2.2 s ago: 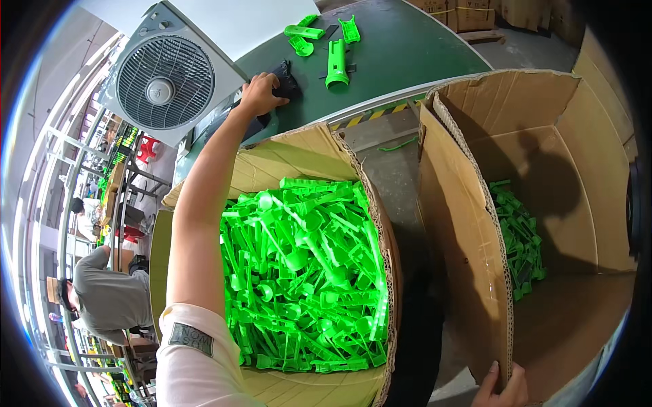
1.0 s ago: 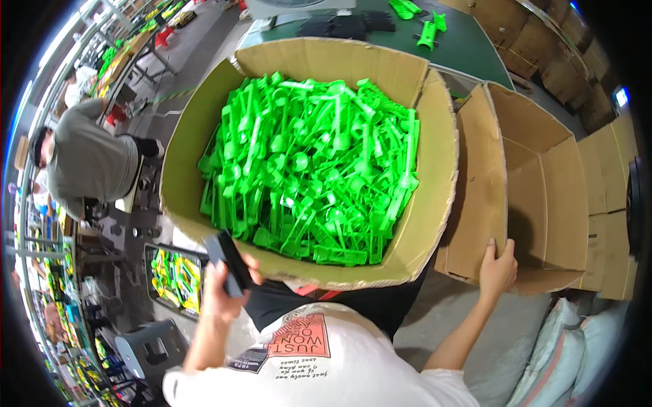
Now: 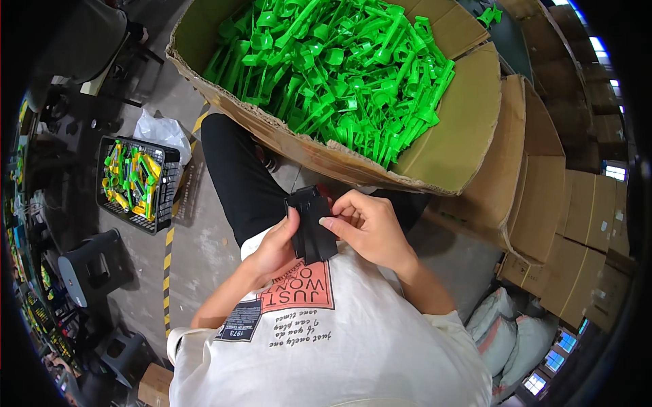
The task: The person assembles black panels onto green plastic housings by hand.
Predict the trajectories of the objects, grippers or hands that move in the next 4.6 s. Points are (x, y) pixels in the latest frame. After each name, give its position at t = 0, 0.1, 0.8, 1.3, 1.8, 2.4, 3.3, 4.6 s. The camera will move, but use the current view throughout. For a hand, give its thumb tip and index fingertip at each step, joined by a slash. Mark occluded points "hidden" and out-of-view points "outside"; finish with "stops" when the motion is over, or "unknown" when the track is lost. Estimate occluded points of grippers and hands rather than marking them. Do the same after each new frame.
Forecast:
stack of black panels: (312, 224) (311, 229) (319, 234) (311, 226) (291, 231) (257, 186) (311, 178) (274, 185)
green plastic housing: hidden hidden hidden hidden hidden (357, 79) (412, 182) (380, 186)
black panel: hidden hidden hidden hidden hidden hidden (354, 182) (442, 127)
left hand: (293, 205)/(326, 198) (283, 204)/(329, 199) (306, 224)/(328, 206) (327, 241)/(325, 208) (306, 242)/(296, 213) (284, 189)/(264, 168) (353, 198)/(327, 162) (307, 193)/(285, 167)
right hand: (328, 221)/(337, 216) (330, 226)/(340, 223) (333, 237)/(342, 232) (368, 200)/(374, 199) (345, 107)/(341, 99) (402, 52)/(392, 44) (377, 185)/(365, 161) (465, 106)/(450, 103)

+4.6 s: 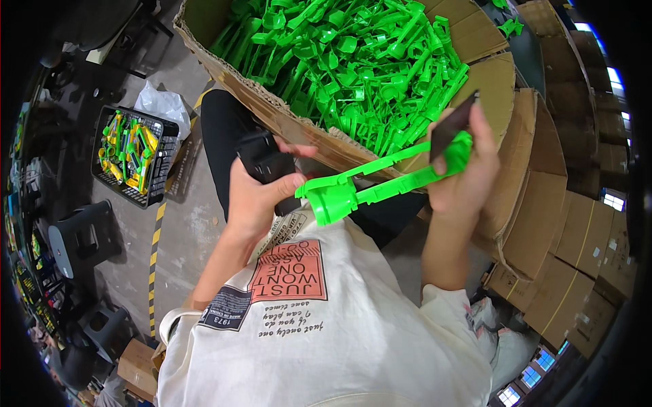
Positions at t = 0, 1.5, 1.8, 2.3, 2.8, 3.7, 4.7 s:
stack of black panels: (269, 166) (266, 155) (266, 154) (258, 149) (254, 147) (276, 176) (252, 197)
green plastic housing: (382, 179) (350, 152) (353, 158) (348, 160) (346, 154) (504, 122) hidden
black panel: (453, 126) (361, 146) (363, 153) (356, 157) (355, 151) (511, 130) hidden
left hand: (303, 178)/(283, 148) (306, 161)/(284, 149) (307, 158)/(283, 145) (300, 155)/(275, 140) (296, 152)/(273, 137) (288, 154)/(289, 149) (270, 191)/(251, 168)
right hand: (480, 109)/(465, 103) (380, 141)/(391, 139) (390, 147)/(404, 144) (383, 157)/(402, 160) (373, 148)/(377, 138) (542, 177)/(530, 153) (318, 73)/(317, 75)

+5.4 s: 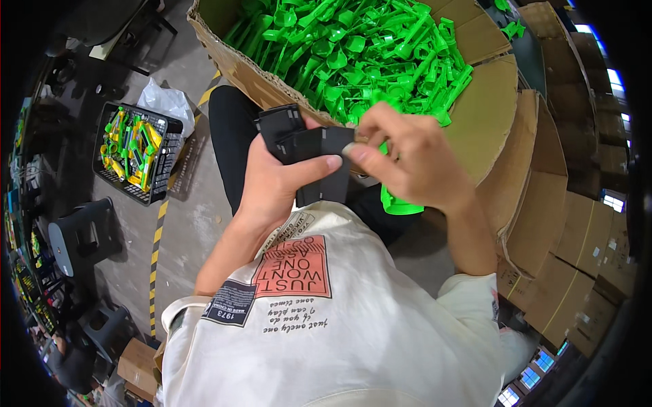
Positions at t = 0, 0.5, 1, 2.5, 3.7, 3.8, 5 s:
stack of black panels: (293, 146) (294, 179) (276, 163) (277, 160) (275, 159) (276, 159) (271, 154)
green plastic housing: (392, 175) (346, 184) (357, 151) (362, 150) (361, 149) (362, 149) (361, 155)
black panel: (326, 142) (347, 119) (376, 158) (370, 153) stops
left hand: (337, 163)/(316, 133) (333, 194)/(310, 164) (314, 165)/(294, 150) (317, 159)/(296, 151) (315, 163)/(292, 149) (315, 163)/(292, 149) (310, 153)/(290, 144)
right hand: (361, 145)/(371, 139) (355, 106)/(366, 115) (386, 156)/(405, 135) (375, 151)/(395, 143) (381, 145)/(397, 142) (385, 143)/(401, 140) (392, 147)/(410, 151)

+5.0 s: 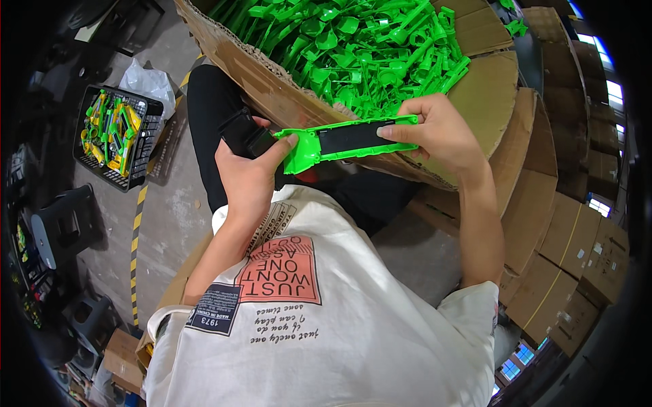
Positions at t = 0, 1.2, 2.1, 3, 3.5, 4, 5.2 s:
stack of black panels: (247, 136) (239, 134) (222, 128) (304, 203) (275, 198) (251, 140) (244, 162)
green plastic housing: hidden hidden hidden hidden hidden (355, 39) (328, 152)
left hand: (290, 137)/(268, 126) (284, 137)/(261, 119) (271, 138)/(243, 109) (316, 203)/(321, 180) (299, 200)/(287, 176) (272, 129)/(258, 113) (291, 164)/(259, 139)
right hand: (382, 133)/(401, 139) (384, 130)/(382, 114) (453, 135)/(404, 124) (526, 139)/(528, 137) (387, 77)/(388, 64) (349, 18)/(342, 19) (322, 81)/(332, 79)

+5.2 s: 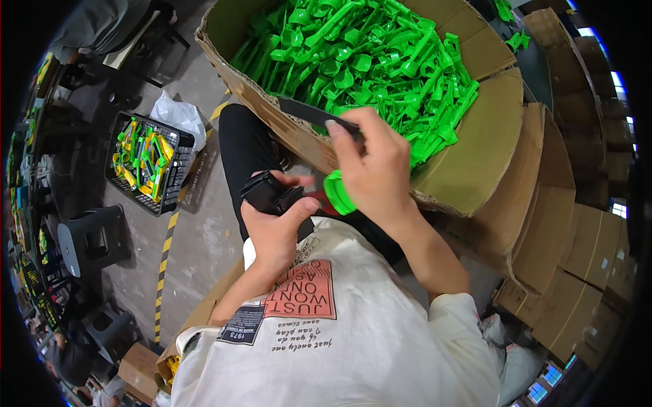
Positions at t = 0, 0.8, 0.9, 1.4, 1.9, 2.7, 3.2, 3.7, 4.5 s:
stack of black panels: (273, 196) (279, 182) (279, 181) (279, 176) (280, 179) (274, 174) (253, 177) (302, 192) (327, 210)
green plastic housing: (343, 188) (354, 164) (353, 163) (355, 160) (356, 162) (352, 164) (348, 171) (521, 151) hidden
black panel: (318, 116) (363, 164) (358, 168) (356, 166) (365, 156) (359, 161) (357, 168) (529, 159) hidden
left hand: (314, 199)/(286, 177) (315, 181)/(300, 176) (316, 180)/(301, 175) (317, 178)/(303, 172) (319, 177)/(304, 170) (310, 177)/(296, 169) (297, 180)/(273, 165) (322, 178)/(314, 172) (349, 212)/(339, 190)
right hand: (335, 127)/(344, 124) (373, 161)/(394, 160) (372, 166)/(391, 166) (365, 166)/(381, 164) (379, 146)/(393, 150) (380, 157)/(396, 145) (386, 159)/(386, 144) (551, 195)/(545, 174) (391, 116)/(395, 101)

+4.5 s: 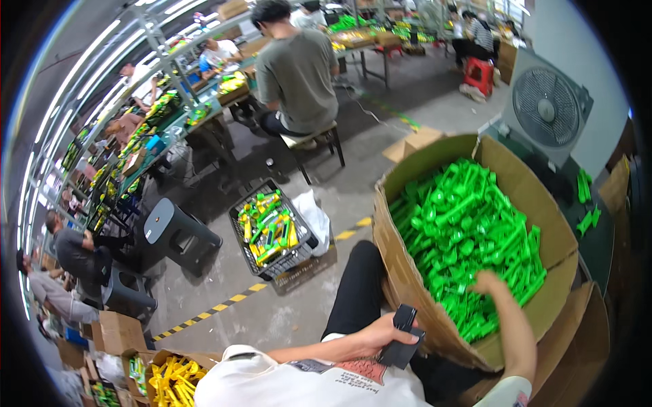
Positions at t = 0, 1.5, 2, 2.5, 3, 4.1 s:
stack of black panels: (402, 336) (401, 285) (386, 268) (383, 268) (384, 270) (379, 275)
green plastic housing: hidden (457, 319) (452, 322) (449, 320) (446, 320) (443, 324)
black panel: hidden (419, 299) (412, 288) stops
left hand: (416, 341)/(416, 326) (423, 290)/(413, 278) (411, 274)/(399, 269) (410, 271)/(398, 267) (412, 273)/(399, 266) (412, 273)/(399, 272)
right hand: (468, 292)/(476, 280) (417, 311)/(430, 315) (422, 305)/(422, 314) (419, 311)/(418, 312) (426, 301)/(421, 311) (429, 310)/(428, 313)

